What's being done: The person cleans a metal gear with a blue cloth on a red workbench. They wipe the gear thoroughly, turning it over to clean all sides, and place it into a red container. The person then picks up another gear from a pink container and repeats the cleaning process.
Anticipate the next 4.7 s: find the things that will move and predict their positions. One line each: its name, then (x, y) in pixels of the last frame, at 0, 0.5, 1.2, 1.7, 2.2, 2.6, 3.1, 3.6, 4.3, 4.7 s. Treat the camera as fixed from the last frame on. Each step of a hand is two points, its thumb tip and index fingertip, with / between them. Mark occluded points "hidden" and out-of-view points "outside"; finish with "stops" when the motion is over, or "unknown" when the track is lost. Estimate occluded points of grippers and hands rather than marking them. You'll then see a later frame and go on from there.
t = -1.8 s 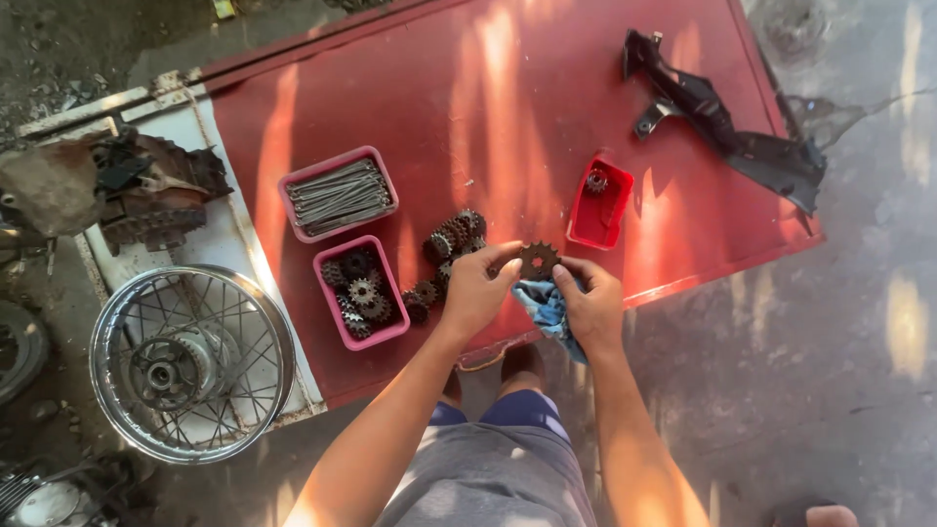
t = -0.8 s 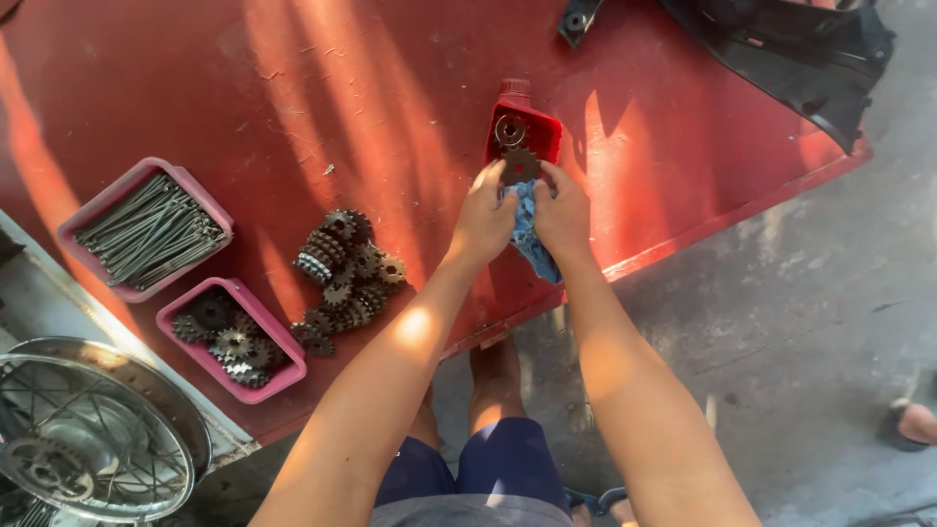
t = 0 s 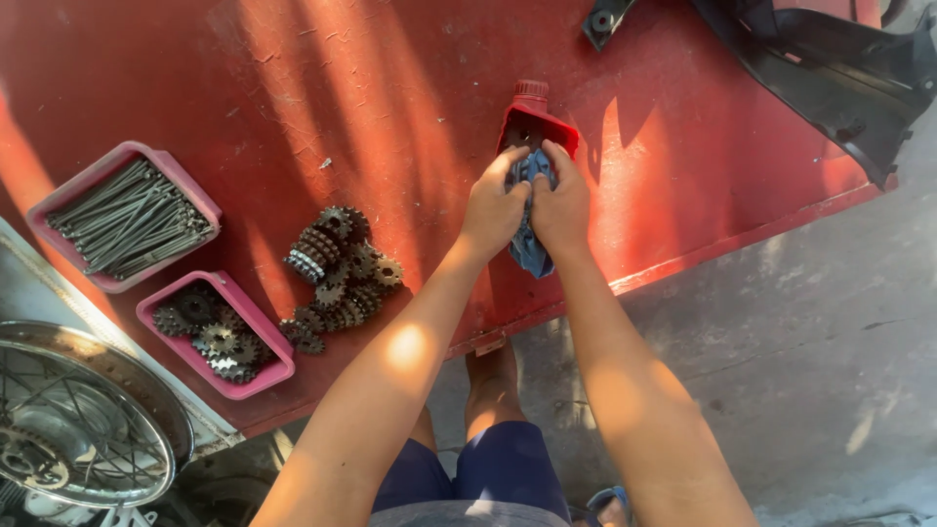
blue cloth: (529, 217) (452, 265) (407, 295) (397, 311) (400, 275) (87, 494) hidden outside outside outside
dark brown metal gear: hidden hidden (364, 237) (356, 253) (285, 267) (1, 436) hidden outside outside hidden
left hand: (528, 187)/(531, 146) (413, 223)/(428, 209) (353, 265)/(351, 241) (356, 256)/(355, 243) (282, 275)/(285, 256) outside/(2, 421) unknown
right hand: (540, 178)/(546, 141) (441, 208)/(437, 212) (390, 253)/(394, 230) (375, 267)/(360, 245) (401, 210)/(387, 195) outside unknown

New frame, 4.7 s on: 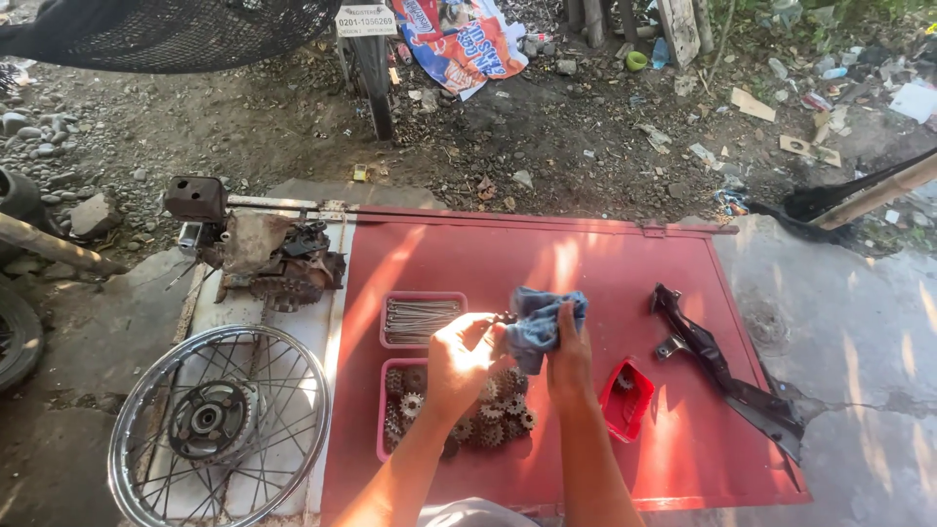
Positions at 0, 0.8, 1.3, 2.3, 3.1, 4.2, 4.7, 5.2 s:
blue cloth: (540, 324) (529, 330) (516, 351) (513, 350) (512, 331) (523, 324) (514, 319) (515, 318)
left hand: (508, 329)/(507, 324) (503, 320)/(504, 314) (499, 333)/(499, 317) (498, 339)/(496, 329) (498, 325)/(494, 318) (501, 305)/(532, 307) (489, 310)/(520, 311) (494, 309)/(506, 307)
right hand: (566, 304)/(545, 307) (548, 314)/(537, 315) (502, 331)/(501, 343) (512, 334)/(508, 340) (499, 334)/(512, 298) (517, 322)/(518, 320) (496, 330)/(496, 313) (510, 307)/(513, 308)

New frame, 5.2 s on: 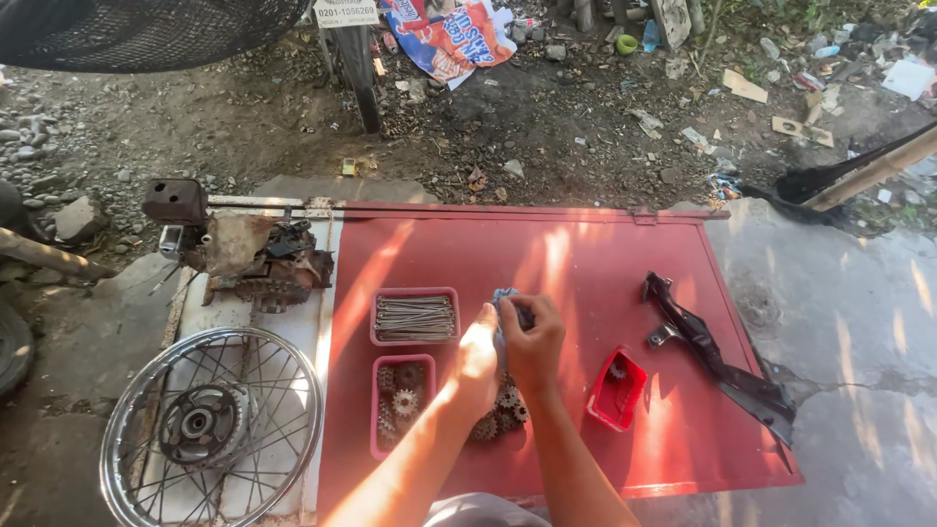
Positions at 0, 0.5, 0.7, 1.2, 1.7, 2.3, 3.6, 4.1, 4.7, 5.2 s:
left hand: (486, 305)/(499, 302) (481, 291)/(510, 294) (479, 293)/(507, 294) (477, 293)/(497, 290) (502, 292)/(517, 284) (479, 292)/(491, 274) (501, 308)/(505, 284) (473, 299)/(491, 288) (488, 307)/(508, 297) (478, 288)/(498, 270)
right hand: (502, 303)/(505, 304) (489, 325)/(491, 323) (501, 309)/(498, 309) (488, 326)/(487, 328) (508, 310)/(513, 292) (490, 341)/(497, 304) (500, 333)/(498, 314) (495, 320)/(494, 303) (494, 323)/(492, 314) (490, 325)/(487, 315)

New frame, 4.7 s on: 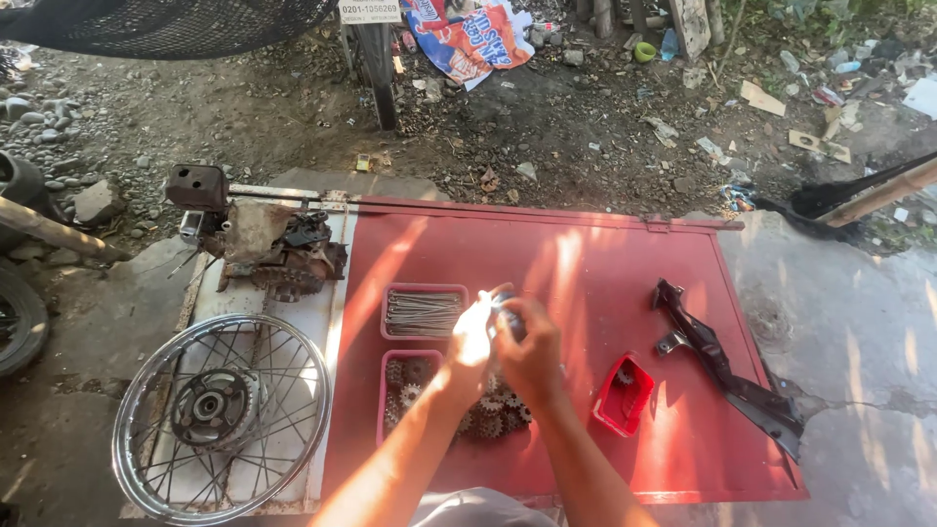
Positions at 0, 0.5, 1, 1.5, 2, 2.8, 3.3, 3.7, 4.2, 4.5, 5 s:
blue cloth: (507, 313) (502, 314) (514, 310) (494, 340) (513, 357) (513, 358) (519, 352) (527, 325) (508, 324) (507, 325) (515, 337)
dark brown metal gear: hidden hidden (494, 301) (478, 304) (494, 318) (499, 314) (505, 320) (493, 322) (496, 320) stops
left hand: (495, 303)/(514, 294) (486, 283)/(506, 267) (499, 316)/(510, 277) (450, 282)/(486, 278) (460, 286)/(495, 292) (484, 289)/(499, 273) (512, 298)/(523, 282) (474, 284)/(509, 283) (509, 298)/(523, 281) (517, 340)/(519, 296) (475, 286)/(514, 283)
right hand: (500, 319)/(498, 309) (496, 320)/(494, 310) (515, 309)/(516, 298) (486, 344)/(486, 334) (532, 313)/(524, 324) (523, 323)/(515, 321) (526, 317)/(522, 315) (522, 320)/(529, 313) (498, 334)/(501, 312) (486, 325)/(492, 315) (507, 343)/(508, 325)

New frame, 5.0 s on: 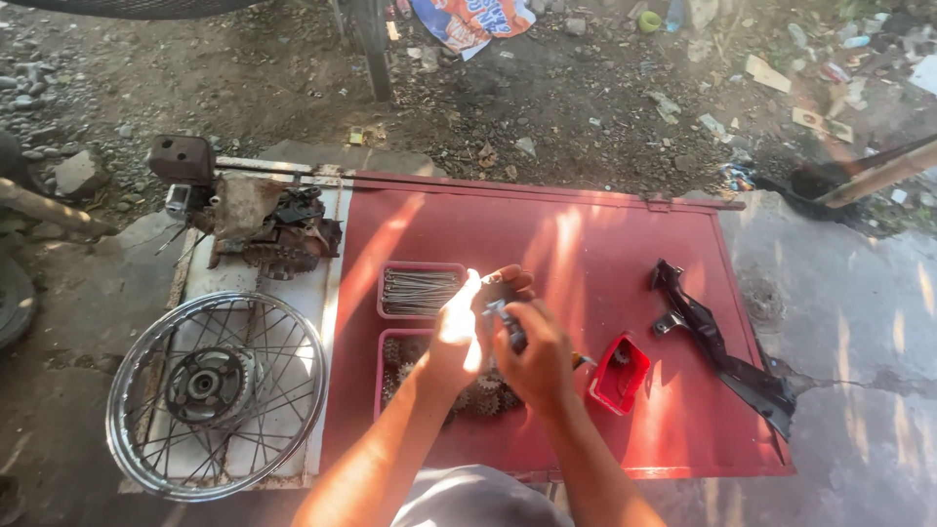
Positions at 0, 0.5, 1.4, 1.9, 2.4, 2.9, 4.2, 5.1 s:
blue cloth: (508, 325) (531, 296) (528, 295) (505, 314) (527, 313) (534, 299) (523, 326) (529, 310)
dark brown metal gear: (493, 305) (496, 304) (498, 306) (498, 300) (498, 294) (504, 311) (495, 312) (504, 321)
left hand: (468, 273)/(507, 269) (466, 272)/(508, 267) (513, 313)/(516, 274) (476, 270)/(518, 264) (474, 264)/(513, 258) (522, 324)/(525, 280) (504, 313)/(519, 282) (520, 318)/(531, 291)
right hand: (500, 331)/(501, 312) (518, 296)/(529, 281) (517, 296)/(527, 283) (494, 312)/(492, 298) (515, 318)/(518, 300) (525, 301)/(531, 284) (515, 326)/(519, 309) (525, 316)/(528, 294)

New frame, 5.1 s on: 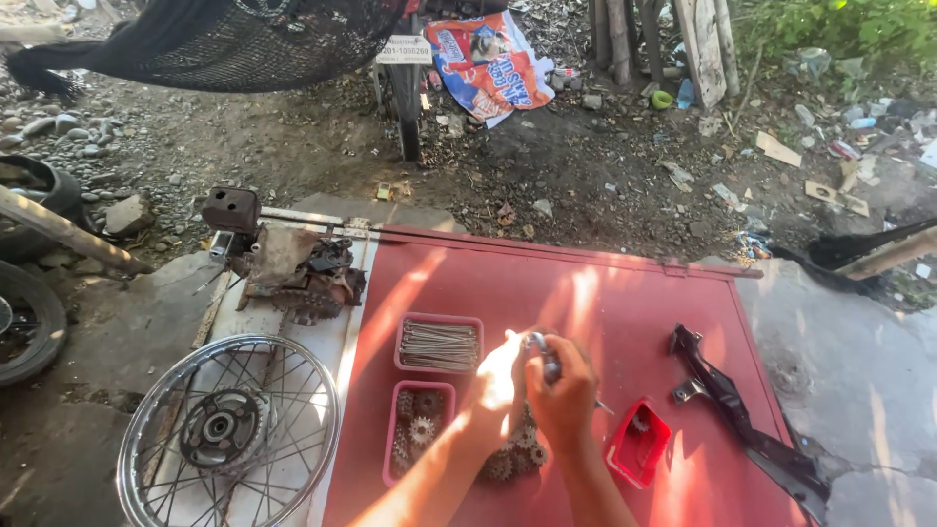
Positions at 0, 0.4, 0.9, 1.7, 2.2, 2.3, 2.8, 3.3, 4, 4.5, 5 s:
blue cloth: (543, 357) (548, 348) (548, 344) (551, 353) (523, 385) (543, 378) (525, 418) (545, 394) (569, 359) (531, 375) (524, 390)
dark brown metal gear: (520, 366) (523, 352) (523, 361) (524, 368) (513, 348) (510, 364) (521, 370) stops
left hand: (535, 364)/(546, 338) (539, 337)/(551, 309) (527, 343)/(543, 349) (532, 365)/(544, 339) (485, 325)/(519, 319) (479, 327)/(512, 326) (542, 361)/(529, 361) (518, 338)/(509, 368) (523, 363)/(527, 344) (525, 365)/(534, 358) (531, 373)/(535, 360)
right hand: (539, 363)/(543, 342) (544, 351)/(542, 336) (534, 347)/(541, 329) (544, 352)/(546, 342) (511, 385)/(517, 373) (545, 365)/(547, 361) (523, 387)/(519, 391) (520, 383)/(524, 374) (557, 345)/(576, 353) (533, 363)/(535, 369) (538, 366)/(528, 351)

